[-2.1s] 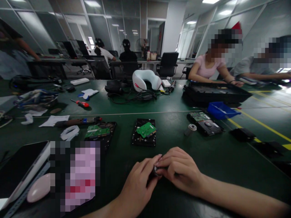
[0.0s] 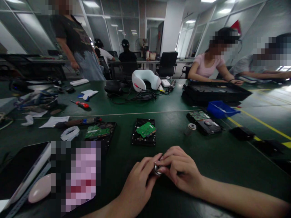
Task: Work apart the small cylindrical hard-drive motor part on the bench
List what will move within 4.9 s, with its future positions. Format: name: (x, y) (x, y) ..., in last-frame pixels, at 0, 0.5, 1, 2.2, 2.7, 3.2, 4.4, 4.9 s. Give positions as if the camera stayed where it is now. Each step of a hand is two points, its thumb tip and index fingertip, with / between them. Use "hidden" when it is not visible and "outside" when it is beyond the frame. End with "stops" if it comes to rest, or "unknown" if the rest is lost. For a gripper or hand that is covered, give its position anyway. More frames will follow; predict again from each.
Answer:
small grey metal cylindrical motor: (156, 170) (158, 167) (157, 168) (153, 166) (153, 165) (152, 165) (156, 170) (155, 169)
left hand: (154, 174)/(161, 155) (153, 175)/(161, 158) (154, 175)/(161, 154) (154, 172)/(156, 154) (153, 170)/(154, 154) (154, 169)/(152, 154) unknown
right hand: (164, 169)/(174, 182) (163, 173)/(174, 181) (164, 172)/(173, 182) (162, 159)/(167, 167) (163, 159)/(166, 166) (168, 157)/(171, 168) (166, 171)/(168, 185) (164, 171)/(164, 182)

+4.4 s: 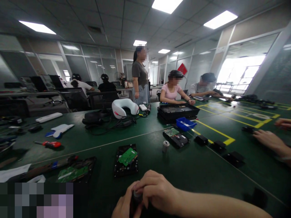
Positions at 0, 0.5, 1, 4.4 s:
right hand: (146, 193)/(148, 207) (145, 195)/(146, 206) (140, 192)/(147, 203) (138, 196)/(153, 205)

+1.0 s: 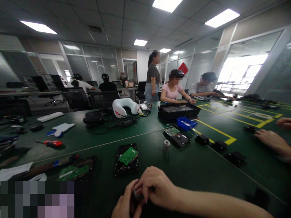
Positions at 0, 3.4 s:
right hand: (141, 191)/(148, 202) (139, 195)/(154, 204)

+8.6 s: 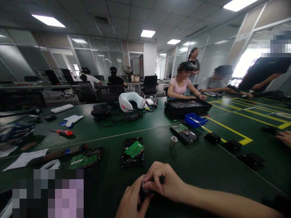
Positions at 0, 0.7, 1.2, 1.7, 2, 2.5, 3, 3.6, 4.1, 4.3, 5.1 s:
right hand: (146, 187)/(161, 193) (148, 186)/(163, 197) (148, 187)/(162, 197) (152, 172)/(166, 181) (154, 175)/(165, 180) (147, 190)/(164, 200) (147, 186)/(162, 196) (154, 172)/(167, 178) (149, 181)/(166, 188) (147, 184)/(163, 193) (147, 189)/(163, 192)

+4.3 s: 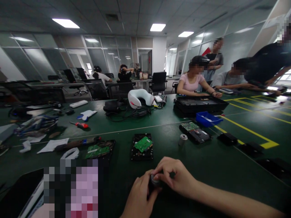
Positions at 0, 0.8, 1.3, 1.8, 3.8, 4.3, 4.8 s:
right hand: (157, 177)/(173, 186) (157, 181)/(172, 186) (162, 166)/(174, 169) (160, 180)/(175, 190) (157, 181)/(170, 191) (160, 180)/(170, 190) (156, 179)/(169, 188)

